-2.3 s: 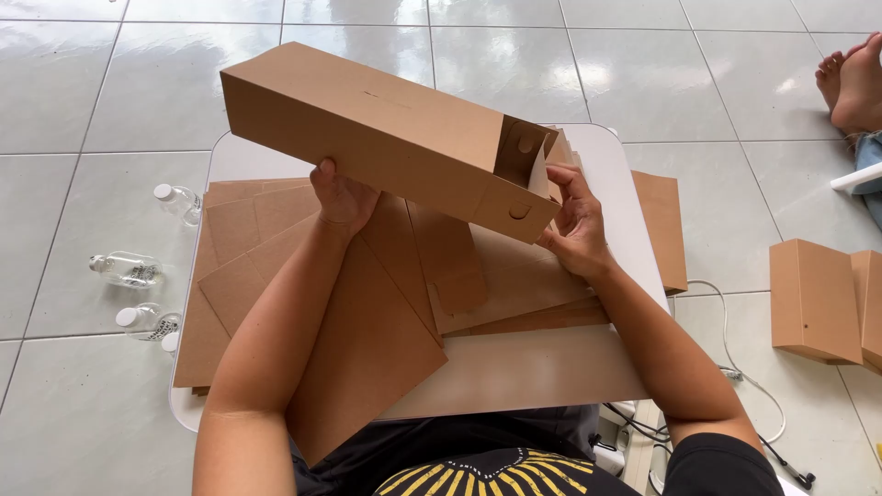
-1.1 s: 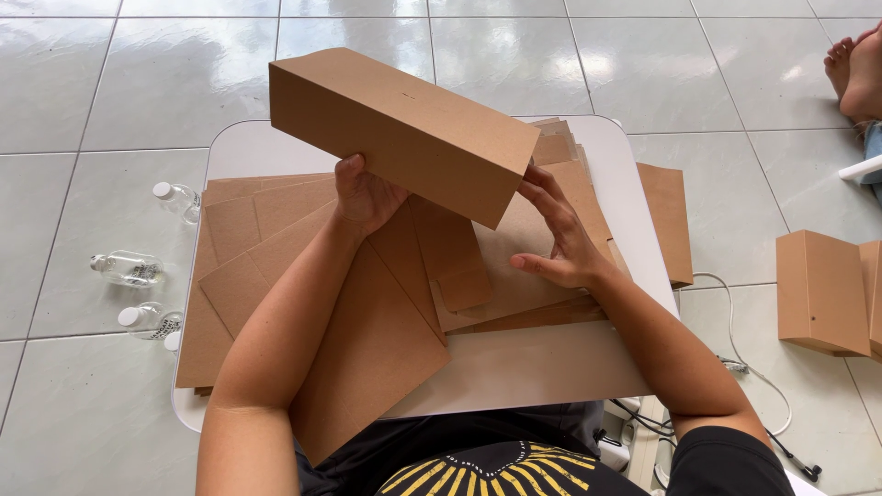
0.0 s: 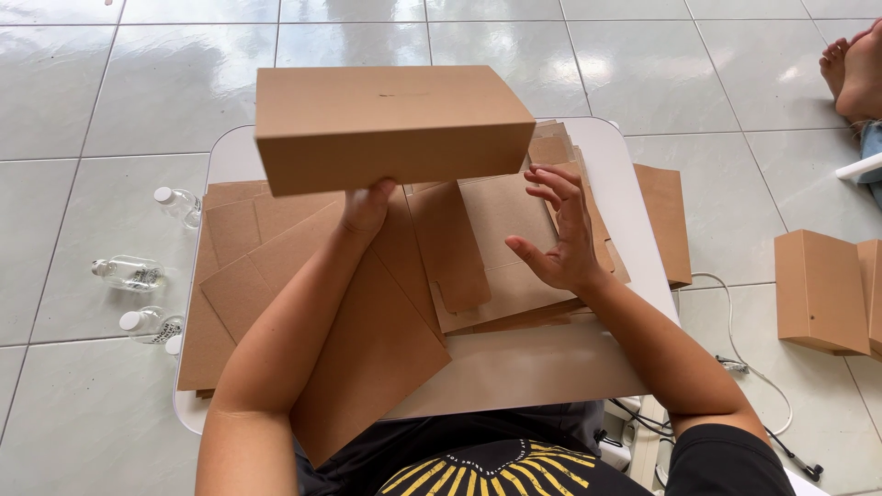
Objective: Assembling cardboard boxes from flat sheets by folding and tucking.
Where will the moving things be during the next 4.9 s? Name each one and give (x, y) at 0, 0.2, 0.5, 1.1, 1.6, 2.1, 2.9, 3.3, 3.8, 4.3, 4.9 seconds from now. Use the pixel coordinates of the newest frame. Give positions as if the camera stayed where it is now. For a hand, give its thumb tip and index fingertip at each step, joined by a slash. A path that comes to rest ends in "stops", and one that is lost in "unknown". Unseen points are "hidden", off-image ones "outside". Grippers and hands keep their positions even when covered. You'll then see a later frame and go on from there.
closed brown cardboard box: (391, 127) (382, 140) (428, 148) (456, 143) (454, 160) (445, 158) (443, 134) (439, 132) (448, 146) (453, 134) (546, 153)
left hand: (395, 184)/(385, 154) (427, 191)/(409, 157) (436, 176)/(394, 151) (377, 140)/(327, 98) (356, 128)/(355, 133) (349, 125)/(342, 134) (339, 124)/(335, 136) (339, 124)/(334, 138) (347, 129)/(344, 140) (356, 130)/(348, 138) (447, 198)/(447, 170)
right hand: (503, 237)/(533, 171) (504, 248)/(533, 173) (501, 277)/(530, 174) (572, 192)/(567, 151) (577, 187)/(575, 154) (556, 208)/(558, 162) (506, 227)/(542, 163) (486, 260)/(504, 227) (539, 223)/(558, 154) (515, 253)/(560, 155) (648, 155)/(634, 134)

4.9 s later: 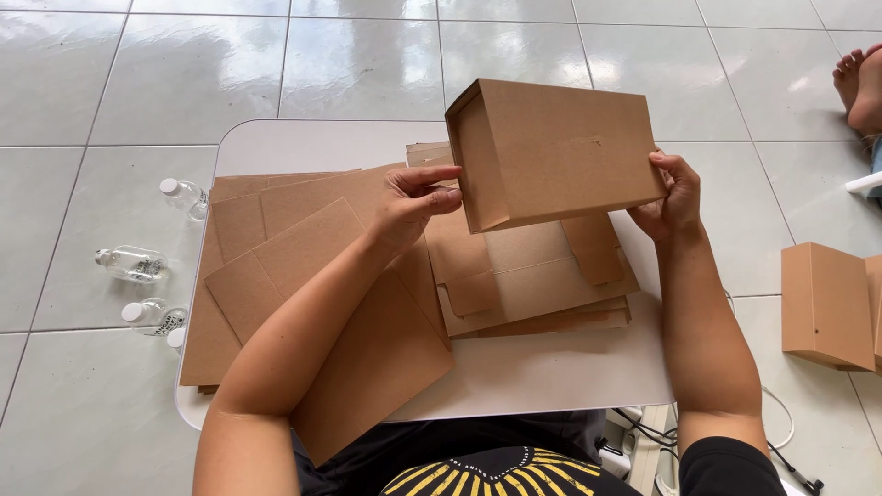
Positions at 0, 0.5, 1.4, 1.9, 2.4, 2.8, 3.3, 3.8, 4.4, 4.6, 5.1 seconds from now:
closed brown cardboard box: (554, 153) (545, 143) (590, 90) (589, 150) (562, 164) (560, 166) (674, 208) stops
die-cut cardboard tray blank with flaps: (524, 248) (524, 248) (524, 248) (524, 248) (524, 248) (524, 248) (524, 248) (496, 222) (503, 205) (510, 195) (504, 194)
left hand: (453, 196)/(454, 168) (401, 130)/(410, 128) (509, 67)/(521, 94) (515, 186)/(524, 164) (501, 218)/(512, 198) (504, 215)/(510, 200) (540, 158)/(551, 151) (461, 234)/(446, 176) (454, 258)/(450, 257) (451, 225)/(441, 219) (454, 255)/(488, 243)
right hand: (658, 158)/(644, 136) (655, 177)/(638, 129) (662, 173)/(646, 144) (621, 216)/(623, 195) (597, 214)/(602, 198) (595, 214)/(605, 206) (597, 208)/(602, 193) (543, 322)/(518, 224) (548, 252)/(549, 224) (562, 215)/(564, 212) (474, 283)/(475, 208)

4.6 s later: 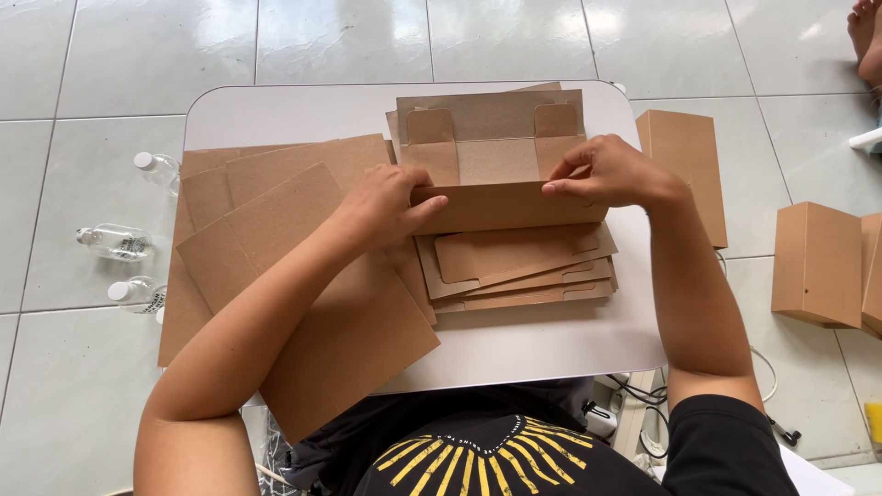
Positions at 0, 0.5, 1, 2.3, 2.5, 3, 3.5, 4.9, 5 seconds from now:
die-cut cardboard tray blank with flaps: (498, 165) (492, 167) (486, 175) (507, 194) (508, 207) (508, 217) (501, 225) (487, 178) (486, 177)
left hand: (438, 203)/(427, 198) (441, 236)/(476, 222) (418, 242)/(456, 223) (415, 179)/(421, 118) (417, 178)/(442, 173) (448, 195)/(436, 200) (451, 192)/(474, 184) (408, 142)/(399, 127) (408, 144)/(408, 124)
right hand: (552, 192)/(554, 189) (462, 264)/(462, 186) (516, 242)/(536, 182) (555, 168)/(581, 116) (566, 170)/(576, 163) (551, 187)/(545, 150) (547, 198)/(516, 176) (555, 191)/(557, 173) (553, 202)/(561, 170)

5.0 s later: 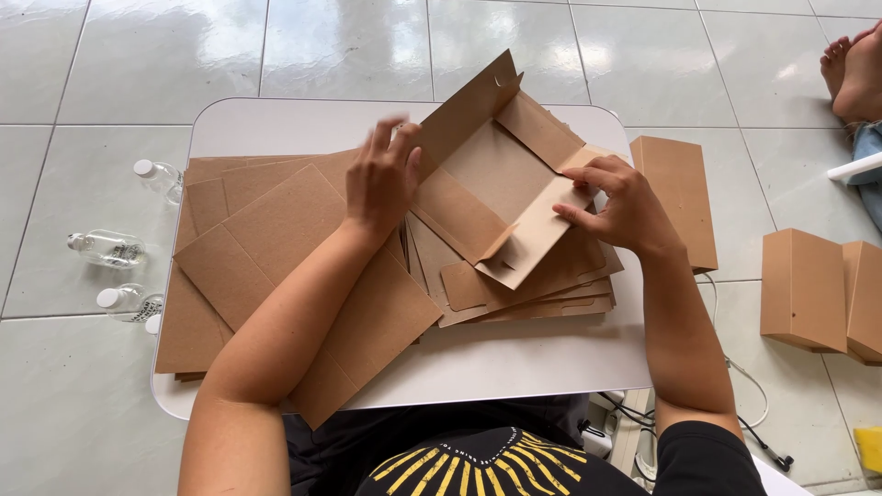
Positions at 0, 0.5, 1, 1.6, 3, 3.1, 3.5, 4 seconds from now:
die-cut cardboard tray blank with flaps: (496, 178) (500, 180) (503, 180) (505, 181) (518, 228) (519, 228) (515, 227) (506, 239)
left hand: (414, 148)/(416, 129) (423, 183)/(422, 141) (397, 193)/(410, 166) (413, 176)/(420, 150) (449, 193)/(467, 123) (450, 195)/(465, 127) (461, 149)/(440, 143) (458, 134)/(430, 145)
right hand: (556, 208)/(565, 177) (534, 234)/(528, 229) (491, 263)/(516, 244) (507, 248)/(496, 256) (590, 172)/(545, 135) (581, 173)/(543, 138) (549, 142)/(556, 129) (545, 137)/(537, 144)

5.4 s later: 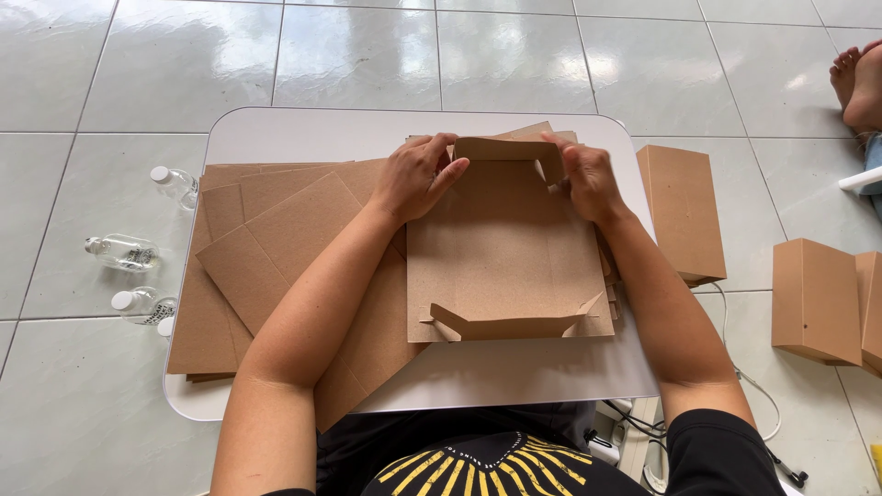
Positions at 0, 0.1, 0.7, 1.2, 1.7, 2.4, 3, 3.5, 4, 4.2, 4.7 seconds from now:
die-cut cardboard tray blank with flaps: (506, 241) (505, 242) (507, 236) (506, 237) (494, 247) (528, 179) (515, 142) (522, 151) stops
left hand: (462, 158)/(457, 145) (461, 156)/(454, 141) (463, 155)/(463, 120) (445, 144)/(433, 101) (414, 112)/(413, 89) (498, 144)/(488, 132) (443, 180)/(461, 125) (454, 182)/(440, 172) (459, 182)/(452, 183) (460, 184)/(471, 160) (465, 186)/(468, 143)
right hand: (571, 148)/(536, 156) (590, 138)/(555, 137) (549, 154)/(543, 179) (575, 170)/(583, 152) (568, 174)/(578, 146) (628, 138)/(637, 132) (598, 200)/(608, 197) (587, 185)/(593, 163) (592, 172)/(603, 163) (589, 176)/(598, 168) (586, 178)/(593, 156)

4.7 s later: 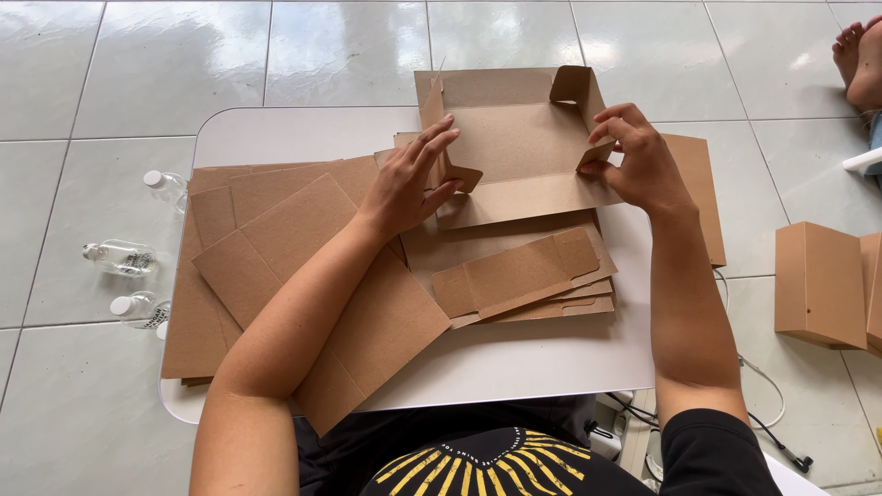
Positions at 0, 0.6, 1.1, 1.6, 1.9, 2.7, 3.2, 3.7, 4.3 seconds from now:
die-cut cardboard tray blank with flaps: (515, 143) (520, 139) (525, 136) (527, 138) (528, 140) (524, 134) (518, 125) (522, 123) (516, 119)
left hand: (459, 180)/(461, 136) (452, 183)/(458, 146) (445, 188)/(448, 149) (449, 182)/(447, 169) (447, 172)/(443, 144) (472, 181)/(457, 174) (464, 174)/(461, 166) (469, 181)/(463, 179) (467, 183)/(461, 181)
right hand: (583, 168)/(589, 145) (442, 197)/(457, 153) (459, 177)/(455, 152) (456, 187)/(451, 157) (458, 190)/(448, 162) (477, 189)/(479, 161) (492, 192)/(485, 186) (481, 198)/(478, 189) (480, 197)/(477, 189)

